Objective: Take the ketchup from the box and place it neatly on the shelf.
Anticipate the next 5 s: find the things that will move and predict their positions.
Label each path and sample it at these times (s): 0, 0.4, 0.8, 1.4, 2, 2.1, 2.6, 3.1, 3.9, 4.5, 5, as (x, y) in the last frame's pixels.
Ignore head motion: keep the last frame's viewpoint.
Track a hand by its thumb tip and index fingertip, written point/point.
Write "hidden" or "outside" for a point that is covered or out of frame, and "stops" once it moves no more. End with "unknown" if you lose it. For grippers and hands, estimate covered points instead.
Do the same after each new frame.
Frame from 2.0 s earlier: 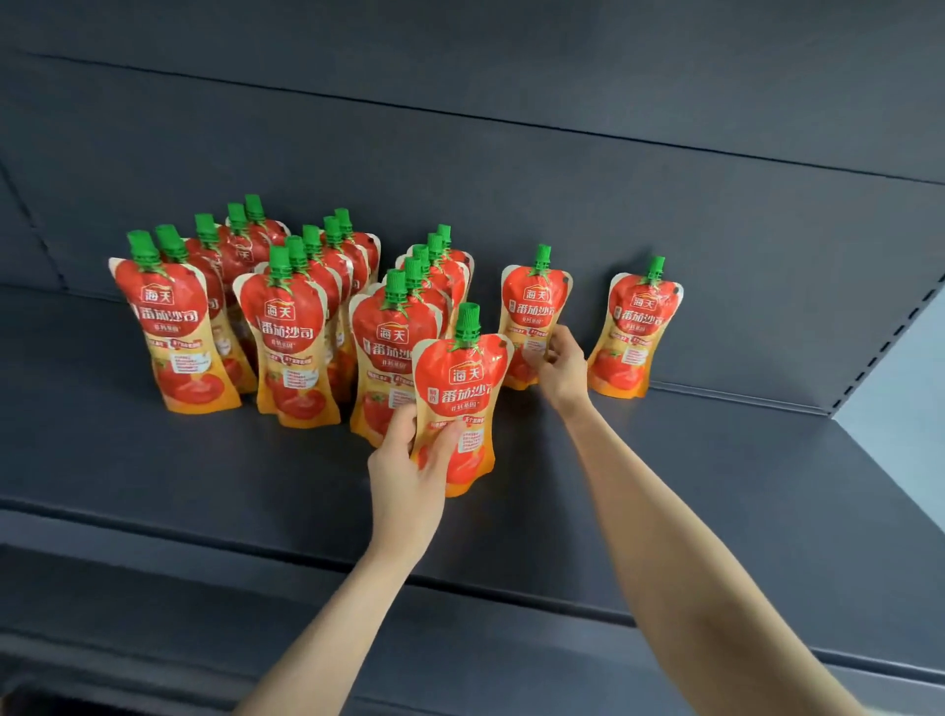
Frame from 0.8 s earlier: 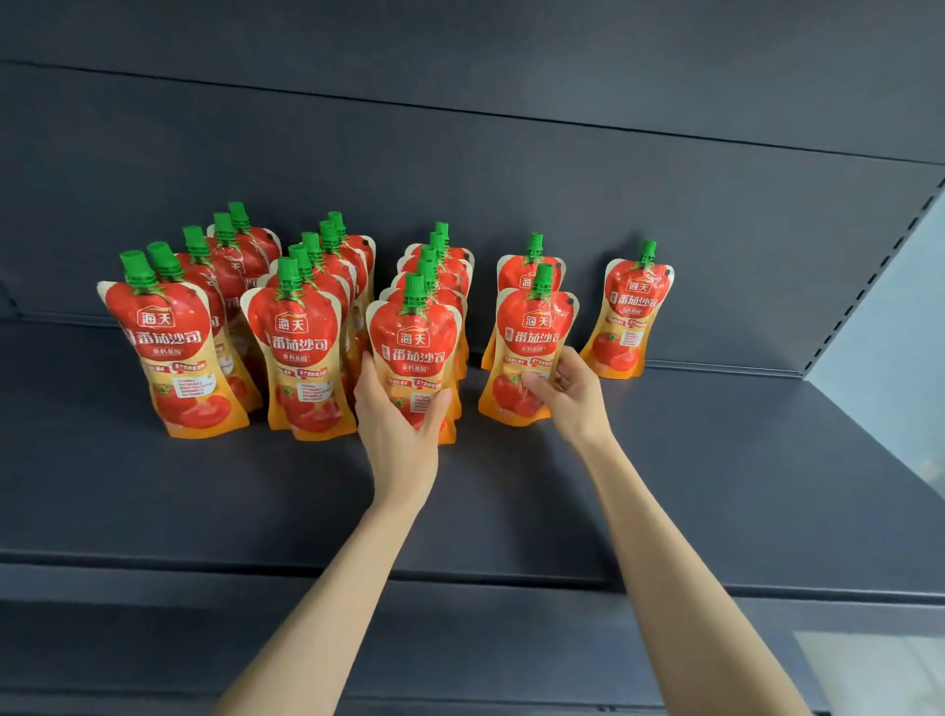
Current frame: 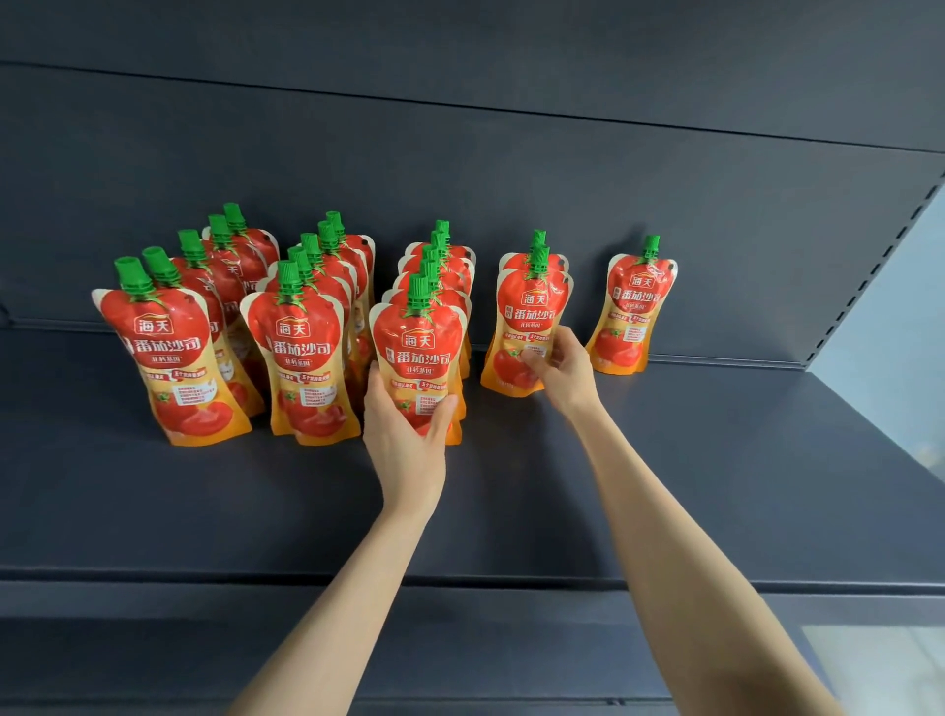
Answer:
red ketchup pouch with green cap: (527, 328) (531, 305) stops
red ketchup pouch with green cap: hidden hidden hidden hidden outside outside outside outside outside (576, 390) (529, 348)
red ketchup pouch with green cap: hidden hidden hidden hidden outside outside outside outside outside (457, 422) (453, 420)
left hand: (454, 390)/(380, 358) (487, 431)/(442, 389) (847, 692)/(816, 648) outside outside outside outside outside outside/(722, 648) (467, 428)/(455, 412) (457, 431)/(443, 411)
right hand: (525, 348)/(536, 330) (600, 391)/(602, 373) (936, 712)/(921, 695) outside outside outside outside outside (827, 699)/(787, 691) (586, 383)/(587, 403) (527, 371)/(536, 347)

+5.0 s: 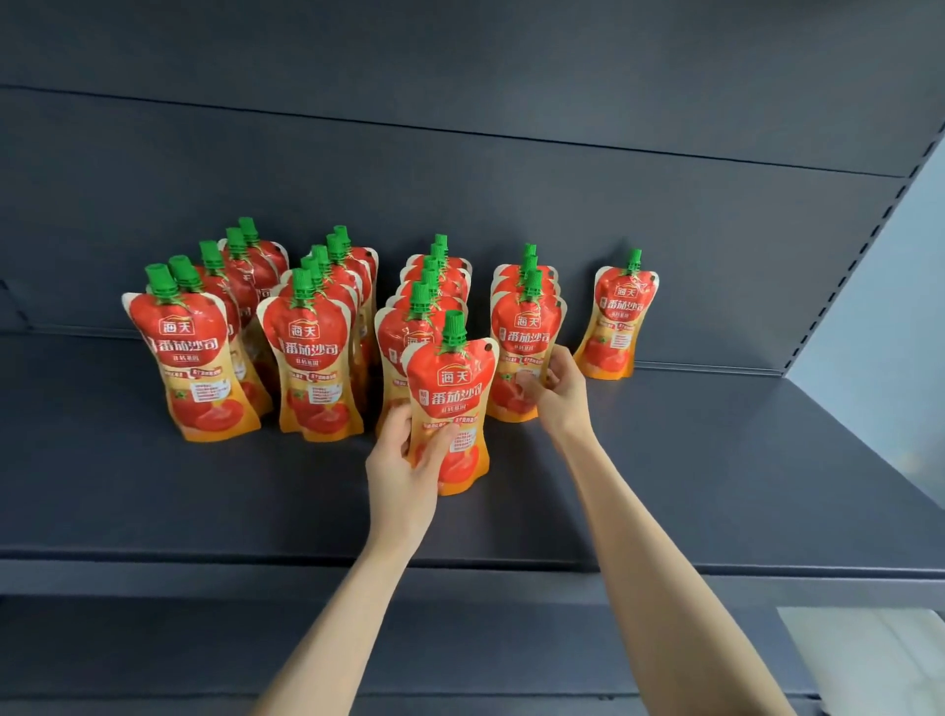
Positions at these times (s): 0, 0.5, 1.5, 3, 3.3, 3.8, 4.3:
red ketchup pouch with green cap: (521, 351) (525, 299) stops
red ketchup pouch with green cap: (450, 412) (453, 416) (519, 371) hidden hidden hidden hidden
left hand: (454, 423)/(442, 403) (444, 426)/(441, 404) (439, 409)/(384, 374) outside outside outside outside
right hand: (519, 373)/(528, 351) (531, 369)/(556, 350) (519, 383)/(525, 371) outside outside outside outside

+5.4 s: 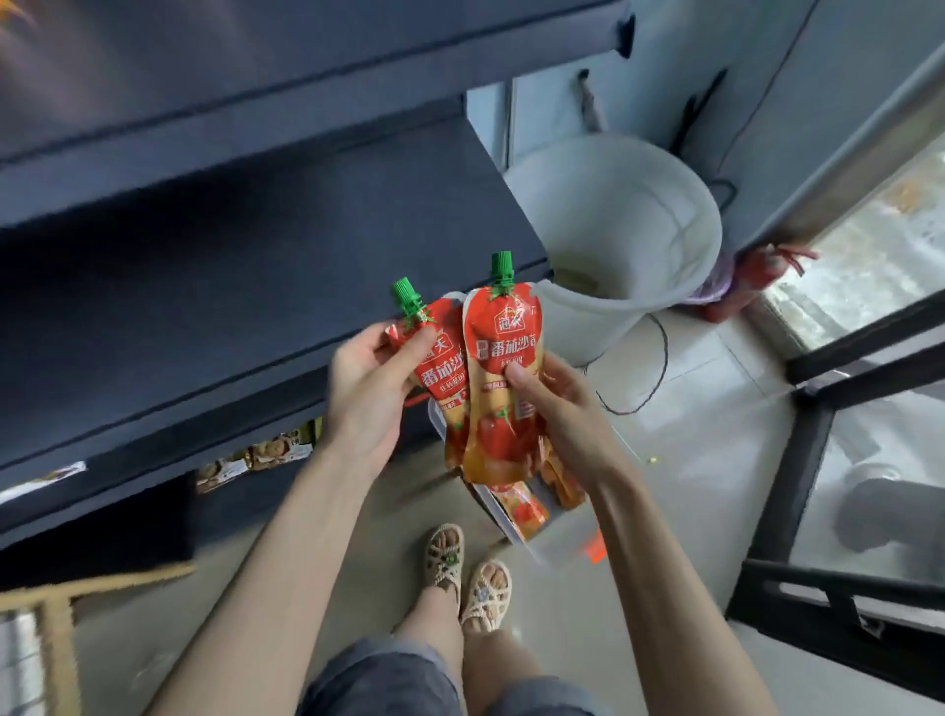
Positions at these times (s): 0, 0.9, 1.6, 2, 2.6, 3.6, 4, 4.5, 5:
red ketchup pouch with green cap: (502, 381) outside outside outside stops
red ketchup pouch with green cap: (447, 376) outside outside outside outside outside outside outside outside
left hand: (432, 326)/(436, 328) outside outside outside outside outside outside outside outside
right hand: (509, 365)/(495, 357) outside outside outside outside outside outside outside outside

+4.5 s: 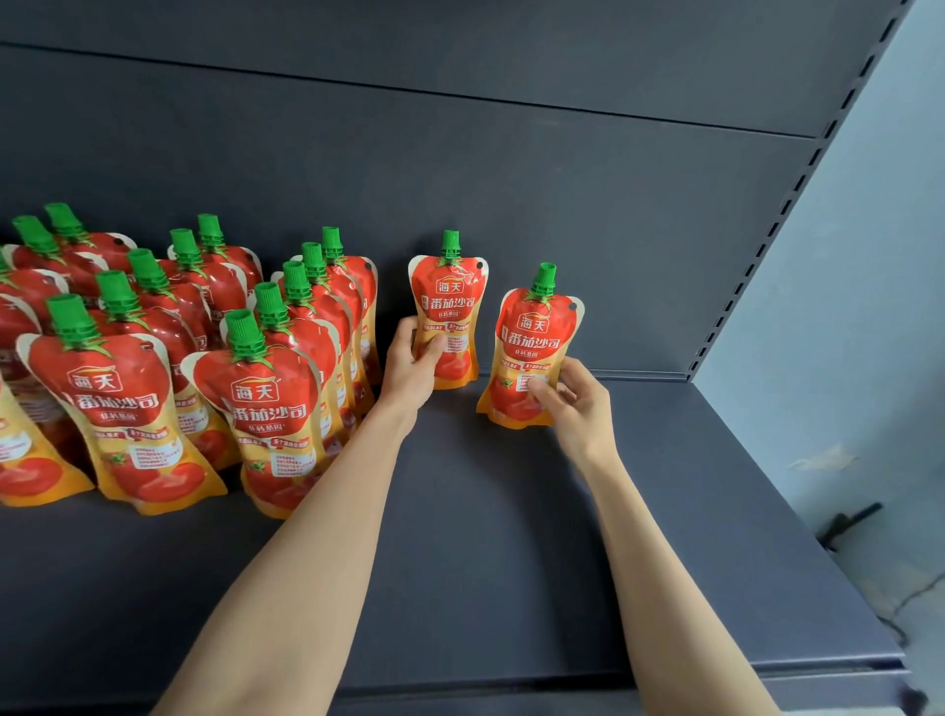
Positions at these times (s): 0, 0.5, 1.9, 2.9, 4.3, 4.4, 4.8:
red ketchup pouch with green cap: (447, 317) (423, 286) stops
red ketchup pouch with green cap: (529, 356) (498, 354) (447, 314) stops
left hand: (443, 331)/(430, 316) (427, 341)/(409, 317) outside outside outside outside outside/(295, 706)
right hand: (531, 375)/(532, 361) (498, 374)/(501, 361) outside outside outside outside (497, 664)/(496, 640)

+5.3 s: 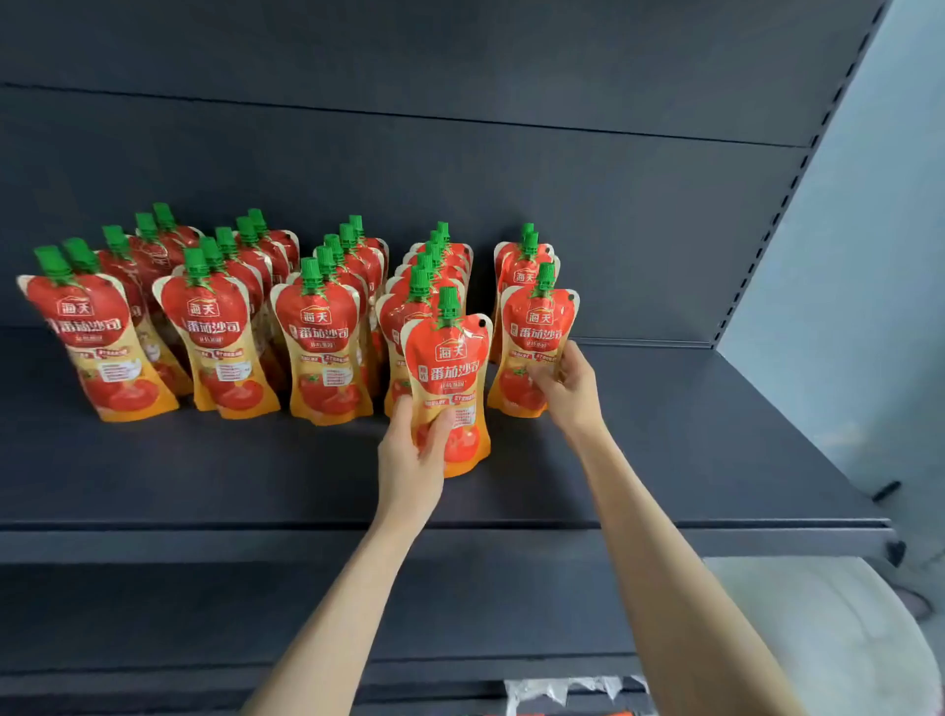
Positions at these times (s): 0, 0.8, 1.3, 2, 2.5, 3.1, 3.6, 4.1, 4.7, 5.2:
red ketchup pouch with green cap: (530, 348) (525, 317) (528, 280) stops
red ketchup pouch with green cap: (449, 391) (451, 384) (480, 387) (522, 340) (528, 305) stops
left hand: (451, 409)/(444, 392) (452, 404)/(435, 372) (461, 395)/(463, 367) (449, 371)/(390, 346) (447, 386)/(377, 357) (744, 671)/(734, 652) outside outside outside outside
right hand: (530, 364)/(535, 346) (523, 334)/(528, 318) (500, 394)/(498, 372) (524, 360)/(526, 346) (532, 360)/(554, 345) (822, 695)/(811, 675) outside outside outside outside

